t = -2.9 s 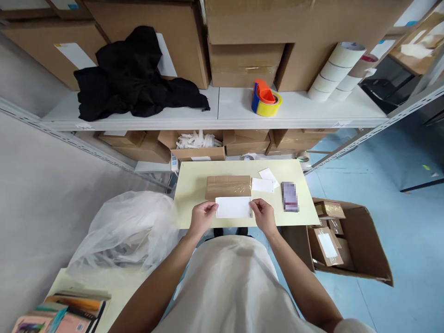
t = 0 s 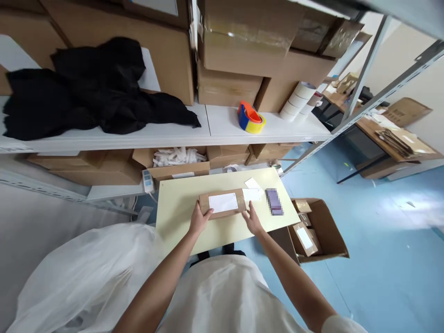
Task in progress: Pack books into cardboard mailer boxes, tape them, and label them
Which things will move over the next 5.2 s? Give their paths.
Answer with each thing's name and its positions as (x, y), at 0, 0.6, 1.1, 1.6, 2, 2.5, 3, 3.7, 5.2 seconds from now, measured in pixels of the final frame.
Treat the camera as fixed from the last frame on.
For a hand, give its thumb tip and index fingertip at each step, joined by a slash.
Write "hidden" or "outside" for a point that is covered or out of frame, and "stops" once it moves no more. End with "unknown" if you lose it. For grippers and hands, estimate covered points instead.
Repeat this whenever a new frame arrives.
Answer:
small sealed cardboard box: (222, 203) (217, 210) (206, 213) (263, 215) (314, 231) (321, 232) stops
white shipping label: (223, 203) (213, 212) (189, 215) (250, 218) (311, 232) (322, 231) stops
left hand: (212, 209)/(198, 199) (206, 208)/(203, 204) (218, 202)/(209, 201) (309, 200)/(296, 191) unknown
right hand: (244, 210)/(250, 201) (241, 208)/(243, 202) (256, 216)/(255, 203) unknown

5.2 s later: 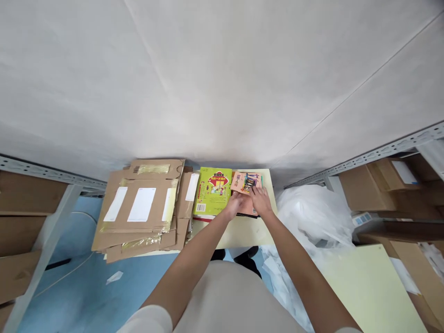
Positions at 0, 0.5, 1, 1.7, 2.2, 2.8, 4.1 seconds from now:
small pink picture book: (246, 183) (243, 206) (270, 252) outside outside outside outside
left hand: (248, 198)/(246, 192) (239, 212)/(239, 209) (265, 257)/(262, 244) outside outside outside outside
right hand: (255, 196)/(249, 189) (241, 221)/(242, 207) (298, 245)/(289, 240) outside outside outside outside

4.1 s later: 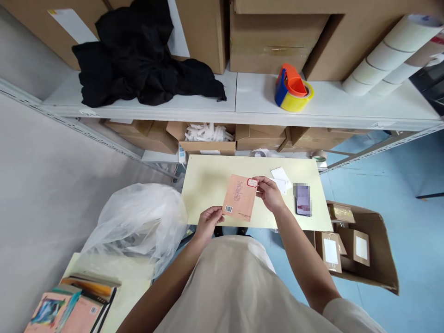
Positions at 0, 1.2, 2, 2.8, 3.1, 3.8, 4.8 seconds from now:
small pink picture book: (240, 197) (228, 198) (206, 186) (200, 170) (199, 169) hidden (199, 168)
orange and blue tape dispenser with yellow tape: (293, 90) (293, 90) (293, 90) (293, 90) (293, 90) (292, 90) (271, 197)
left hand: (223, 211)/(224, 210) (217, 205)/(218, 200) (196, 194)/(197, 185) (189, 175)/(194, 169) (189, 173)/(192, 167) (292, 93)/(277, 87) (272, 207)/(263, 196)
right hand: (257, 181)/(254, 181) (241, 207)/(242, 186) (212, 192)/(213, 179) (203, 179)/(200, 172) (205, 175)/(208, 167) (305, 88)/(312, 88) (278, 207)/(284, 196)

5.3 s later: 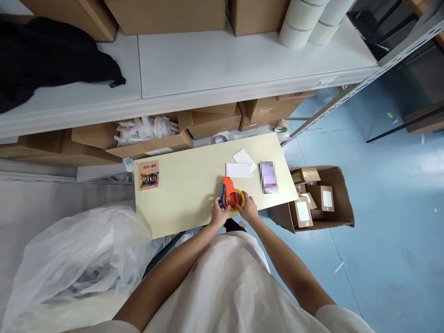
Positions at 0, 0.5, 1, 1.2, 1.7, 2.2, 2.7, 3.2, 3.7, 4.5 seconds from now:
orange and blue tape dispenser with yellow tape: (232, 196) (234, 178) stops
translucent white foam wrap sheet: hidden hidden hidden hidden hidden (91, 284) outside outside (49, 301) (185, 207)
left hand: (230, 206)/(224, 198) (230, 189)/(225, 183) (229, 193)/(224, 186) (220, 198)/(214, 191) (131, 277)/(126, 270) (88, 298)/(98, 290) outside outside (23, 268)/(41, 269) (153, 203)/(155, 192)
right hand: (237, 204)/(242, 192) (238, 188)/(247, 178) (240, 189)/(250, 177) (234, 187)/(241, 172) (152, 226)/(147, 226) (107, 285)/(107, 286) outside outside (111, 271)/(120, 205) (215, 202)/(219, 182)

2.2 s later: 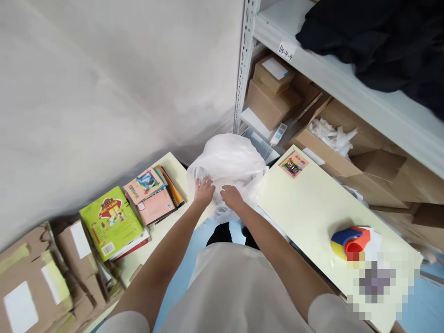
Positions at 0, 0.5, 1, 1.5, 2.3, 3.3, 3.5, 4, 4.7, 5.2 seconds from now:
small pink picture book: (293, 165) (293, 165) (293, 165) (293, 165) (293, 165) (295, 165) (296, 167) (315, 225) (308, 224) (313, 227)
translucent white foam wrap sheet: (219, 185) (221, 182) (262, 201) (329, 224) (309, 218) (292, 207) (292, 207) (292, 207) (286, 208) (289, 211)
left hand: (211, 190)/(216, 193) (219, 179)/(203, 153) (264, 177)/(266, 176) (354, 199)/(328, 197) (296, 190)/(300, 184) unknown
right hand: (224, 197)/(220, 196) (231, 171)/(231, 171) (320, 173)/(314, 184) (390, 262)/(422, 227) (327, 241)/(346, 233) (297, 175)/(297, 173) (302, 175)/(299, 174) (322, 235)/(317, 233) (310, 235)/(320, 232) (320, 240)/(321, 237)

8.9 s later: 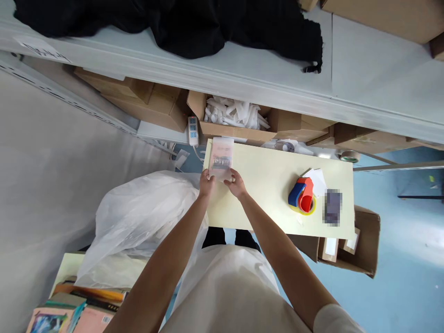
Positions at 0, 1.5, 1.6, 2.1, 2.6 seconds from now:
small pink picture book: (221, 159) (206, 222) stops
translucent white foam wrap sheet: (221, 159) (206, 222) stops
left hand: (213, 177)/(211, 169) outside outside outside outside
right hand: (225, 182)/(229, 169) outside outside outside outside

